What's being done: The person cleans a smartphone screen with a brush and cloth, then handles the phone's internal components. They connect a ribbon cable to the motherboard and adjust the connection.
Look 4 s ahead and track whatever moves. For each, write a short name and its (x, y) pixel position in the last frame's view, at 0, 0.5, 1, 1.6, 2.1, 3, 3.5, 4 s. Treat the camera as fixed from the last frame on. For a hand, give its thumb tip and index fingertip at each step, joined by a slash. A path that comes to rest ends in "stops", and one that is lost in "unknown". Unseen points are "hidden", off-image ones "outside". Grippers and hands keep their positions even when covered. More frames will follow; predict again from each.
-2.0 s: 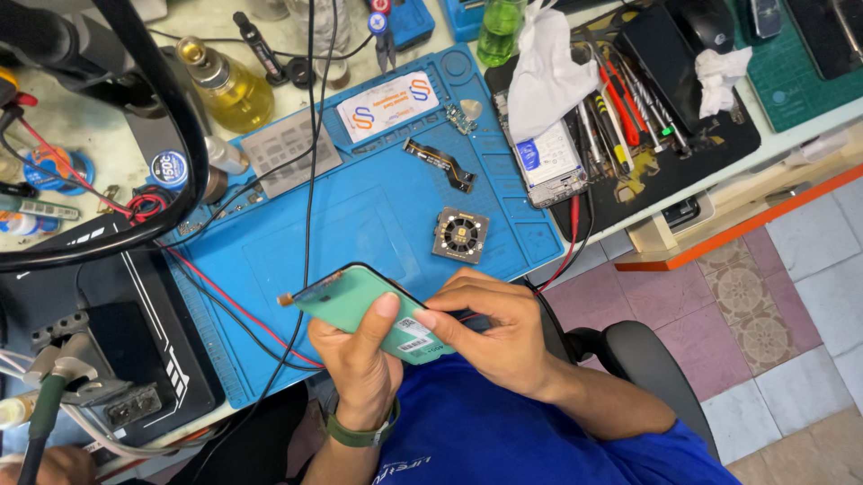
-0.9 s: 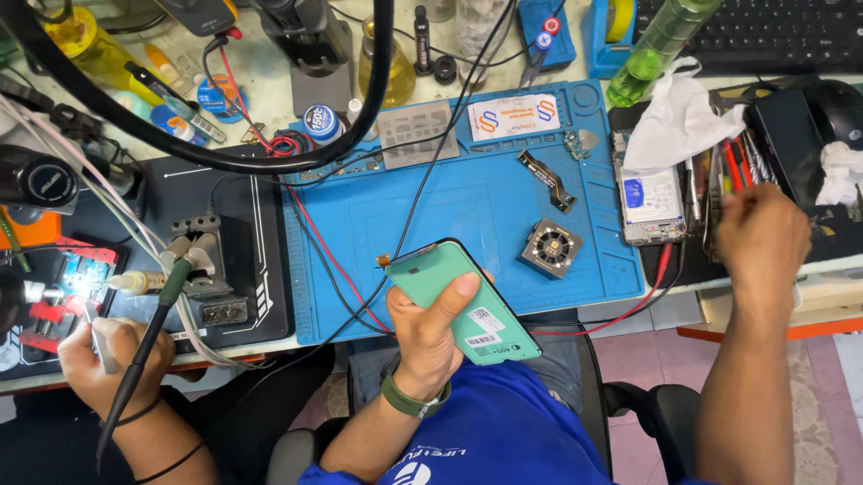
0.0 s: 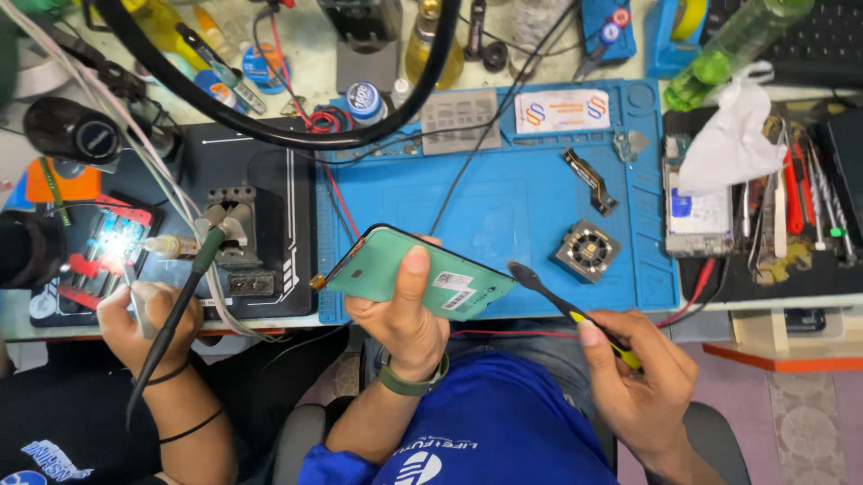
phone screen with green backing: (421, 275) (418, 284) (486, 307) (497, 320) (501, 327) (489, 359) (487, 332) (440, 273)
black and yellow brush: (572, 314) (543, 308) (568, 241) (578, 269) (566, 277) (637, 268) (635, 217) (578, 323)
left hand: (418, 254)/(412, 250) (425, 268)/(419, 263) (498, 297)/(485, 280) (508, 303)/(498, 284) (507, 301)/(503, 287) (497, 317)/(505, 315) (496, 297)/(504, 297) (434, 249)/(437, 242)
right hand: (579, 313)/(586, 303) (545, 316)/(557, 295) (521, 275)/(518, 261) (531, 289)/(531, 267) (540, 304)/(538, 273) (613, 272)/(615, 239) (650, 245)/(649, 235) (619, 348)/(611, 320)

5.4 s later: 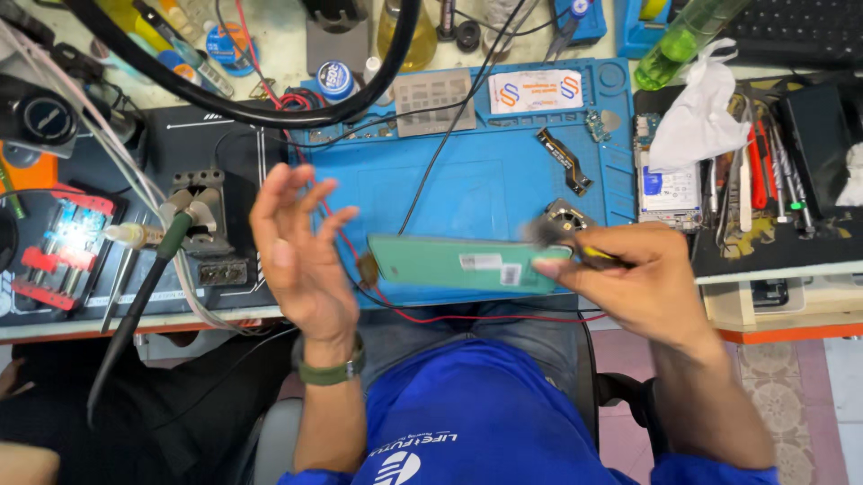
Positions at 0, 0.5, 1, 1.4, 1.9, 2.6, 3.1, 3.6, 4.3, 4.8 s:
phone screen with green backing: (465, 264) (524, 303) (518, 294) (509, 267) (493, 298) (480, 283) (448, 297) (490, 296) (532, 213) (498, 192)
black and yellow brush: (580, 248) (642, 256) (644, 253) (555, 256) (649, 212) (536, 257) (747, 120) (731, 144) stops
left hand: (284, 234)/(276, 157) (527, 280)/(533, 256) (509, 264)/(507, 240) (488, 251)/(480, 233) (469, 262)/(469, 244) (453, 252)/(448, 235) (415, 223)/(441, 225) (460, 261)/(458, 243) (567, 287)/(465, 193) (503, 204)/(539, 147)
right hand: (546, 266)/(553, 252) (613, 285)/(611, 256) (645, 263)/(663, 224) (598, 279)/(614, 272) (634, 247)/(649, 249) (574, 262)/(586, 251) (754, 141)/(765, 136) (530, 256)/(530, 220) (575, 180)/(590, 169) (574, 265)/(569, 238)

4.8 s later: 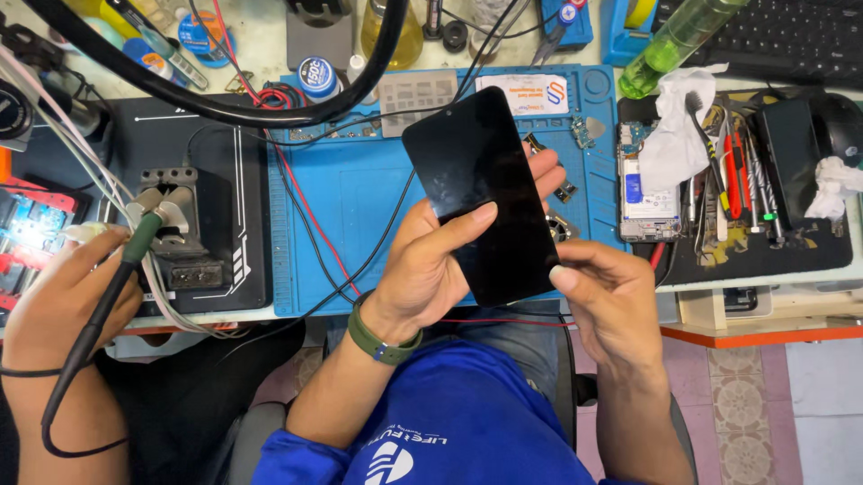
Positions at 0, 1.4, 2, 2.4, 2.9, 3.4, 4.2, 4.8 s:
phone screen with green backing: (483, 197) (474, 60) (420, 187) (472, 244) (465, 245) (458, 232) (459, 231) (431, 239)
white cleaning cloth: (677, 129) (677, 129) (677, 129) (677, 129) (677, 129) (677, 129) (712, 80) outside
small square cooling fan: (558, 229) (565, 116) (521, 88) stops
left hand: (488, 211)/(525, 154) outside (432, 189)/(454, 159) (427, 205)/(507, 214) (410, 209)/(492, 193) (411, 190)/(487, 181) (411, 190)/(486, 182) (380, 205)/(452, 185)
right hand: (557, 271)/(552, 243) (548, 140)/(581, 65) (524, 140)/(534, 84) (459, 170)/(544, 48) (531, 136)/(591, 66) (706, 102)/(708, 106) (726, 51)/(754, 46) (397, 30)/outside

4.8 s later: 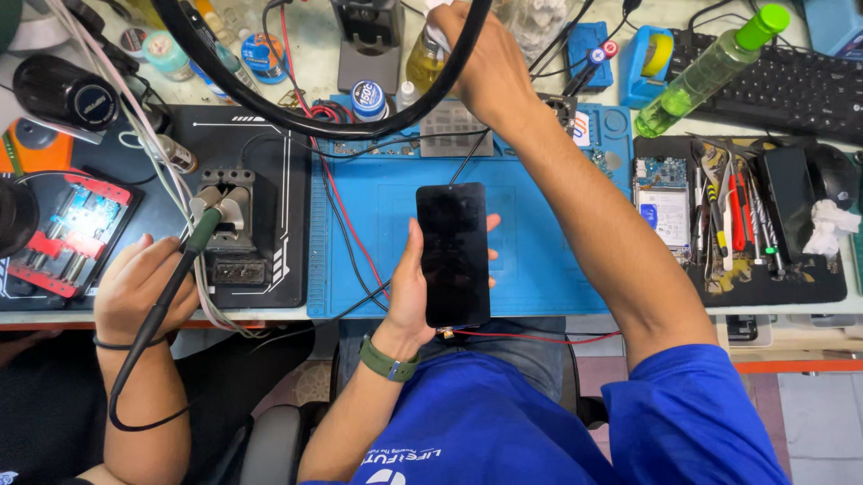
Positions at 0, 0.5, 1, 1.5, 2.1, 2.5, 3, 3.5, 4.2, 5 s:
phone screen with green backing: (453, 255) (469, 257) (479, 255) (485, 281) (473, 270) (473, 256) (478, 260) (467, 277) (461, 283) (443, 248)
white cleaning cloth: (438, 19) (530, 140) (476, 284) (471, 278) (481, 229) (415, 331) (422, 325) (451, 207) (446, 214) (434, 313)
left hand: (409, 219)/(476, 205) (424, 223)/(495, 220) (413, 235)/(501, 232) (392, 247)/(507, 240) (387, 227)/(487, 233) (385, 235)/(482, 226) (386, 234)/(477, 237) (376, 226)/(473, 217) (365, 234)/(474, 216) (388, 234)/(458, 215)
right hand: (434, 62)/(436, 30) (532, 126)/(530, 103) (492, 306)/(479, 267) (485, 304)/(460, 269) (495, 287)/(457, 247) (468, 321)/(427, 290) (470, 333)/(426, 306) (472, 278)/(440, 240) (465, 280)/(429, 233) (470, 319)/(427, 290)

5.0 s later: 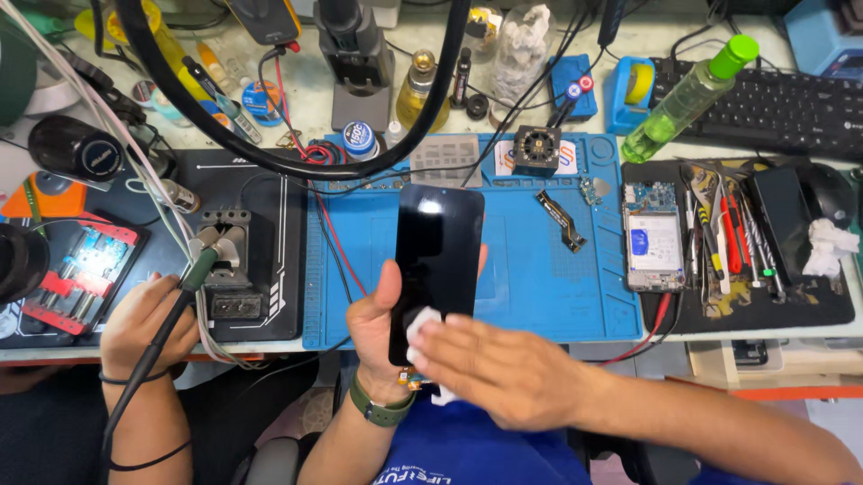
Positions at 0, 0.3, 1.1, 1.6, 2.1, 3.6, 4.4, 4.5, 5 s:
phone screen with green backing: (437, 276) (437, 285) (472, 315) (477, 311) (474, 283) (431, 275) (456, 265) (463, 256) (470, 249)
white cleaning cloth: (426, 344) (462, 262) (454, 238) (459, 221) (475, 275) (444, 399) (729, 214) stops
left hand: (383, 264)/(450, 244) (389, 269)/(453, 250) (390, 262)/(485, 257) (386, 253)/(483, 256) (382, 241)/(480, 242) (384, 258)/(450, 241) (386, 238)/(473, 201) (387, 239)/(477, 207) (393, 276)/(448, 231)
right hand: (463, 348)/(417, 321) (489, 301)/(451, 268) (490, 290)/(456, 252) (492, 276)/(448, 236) (531, 300)/(477, 276) (505, 389)/(460, 384) (569, 345)/(583, 272) (438, 431)/(417, 347) (361, 339)/(336, 255)

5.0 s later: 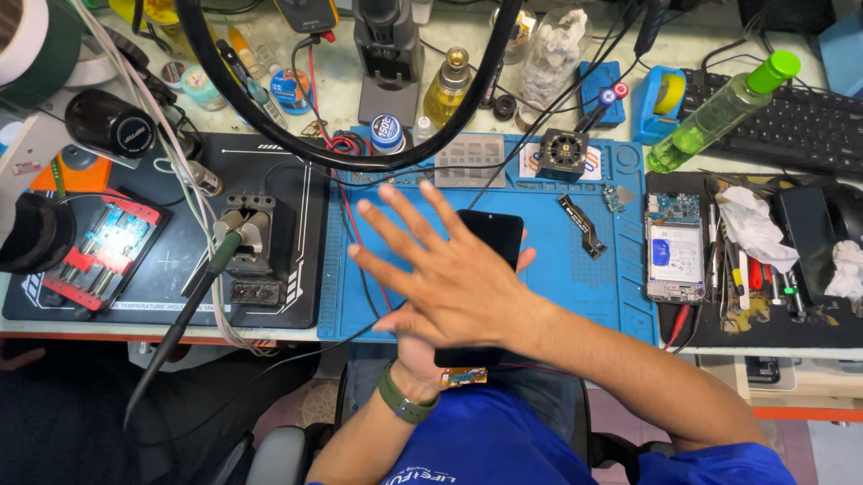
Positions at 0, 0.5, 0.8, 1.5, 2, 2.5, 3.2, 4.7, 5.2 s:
phone screen with green backing: (488, 249) (480, 307) (485, 293) (498, 265) (497, 354) (488, 297) (491, 298) (487, 293) (482, 323)
left hand: (410, 272)/(467, 230) (414, 283)/(492, 259) (412, 283)/(497, 255) (368, 279)/(455, 252) (435, 298)/(516, 290) (244, 265)/(326, 219) (365, 266)/(440, 239) (427, 292)/(500, 269) (422, 287)/(507, 263)
right hand: (377, 333)/(356, 248) (413, 217)/(412, 151) (367, 425)/(330, 344) (406, 368)/(373, 302) (414, 282)/(404, 201) (379, 439)/(332, 362) (396, 424)/(351, 358) (400, 363)/(366, 325) (586, 197)/(594, 197)

